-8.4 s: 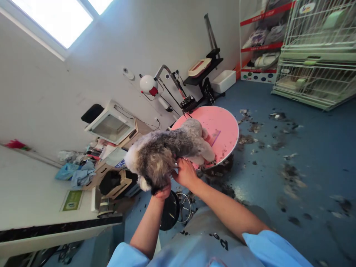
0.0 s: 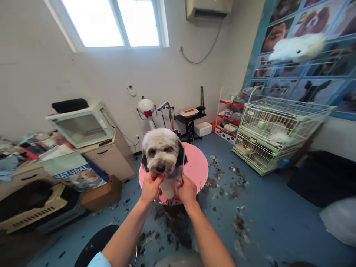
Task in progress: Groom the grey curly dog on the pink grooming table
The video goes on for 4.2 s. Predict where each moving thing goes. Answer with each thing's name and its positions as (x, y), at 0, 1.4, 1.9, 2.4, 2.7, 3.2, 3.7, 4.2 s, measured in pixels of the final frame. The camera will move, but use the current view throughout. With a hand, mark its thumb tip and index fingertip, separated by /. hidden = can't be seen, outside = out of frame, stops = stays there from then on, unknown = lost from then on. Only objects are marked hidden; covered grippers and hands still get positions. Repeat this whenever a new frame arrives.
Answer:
silver grooming scissors: (182, 166) hidden hidden (164, 160) (165, 161) (166, 161) (167, 158) (170, 155)
grey curly dog: (164, 159) (161, 151) (160, 151) (157, 152) (155, 152) stops
left hand: (164, 172)/(163, 176) (152, 162)/(148, 172) (151, 162)/(146, 172) (150, 164)/(148, 174) (150, 164)/(148, 174) (150, 163)/(147, 173) stops

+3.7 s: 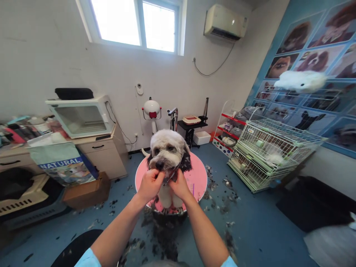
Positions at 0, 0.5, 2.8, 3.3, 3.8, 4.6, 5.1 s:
purple grooming comb: (192, 191) (192, 191) (192, 191) (195, 202) (197, 194) (200, 197) (168, 198)
silver grooming scissors: (176, 168) (180, 165) (167, 192) (196, 200) (196, 194) (204, 198) (158, 240)
grey curly dog: (169, 159) (169, 160) (170, 160) (166, 169) (166, 167) (173, 171) (176, 171)
left hand: (163, 171)/(158, 182) (163, 171)/(159, 181) (159, 172)/(159, 175) (155, 174)/(160, 174) (160, 174)/(164, 175) (174, 175)/(179, 176) unknown
right hand: (167, 179)/(170, 172) (172, 177)/(172, 170) (166, 193)/(167, 190) (193, 204)/(194, 209) (192, 197)/(192, 193) (193, 194)/(192, 193) (171, 221)/(166, 213)

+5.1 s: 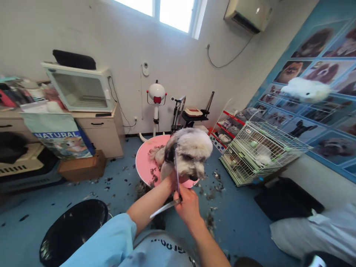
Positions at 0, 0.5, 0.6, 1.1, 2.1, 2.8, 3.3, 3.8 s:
purple grooming comb: (177, 175) (179, 194) (195, 177) (192, 163) (190, 179) (180, 181) stops
silver grooming scissors: (166, 207) (180, 240) (191, 213) (202, 192) (201, 175) (215, 181) (213, 174) (203, 180)
grey curly dog: (185, 154) (189, 155) (187, 152) (184, 146) (190, 146) (181, 149) (175, 146) (171, 146)
right hand: (178, 193)/(173, 187) (184, 202)/(177, 193) (197, 194)/(191, 186) (208, 175)/(199, 169) (196, 176)/(196, 184) (217, 182)/(214, 184) (217, 174)/(210, 175) (201, 175)/(199, 175)

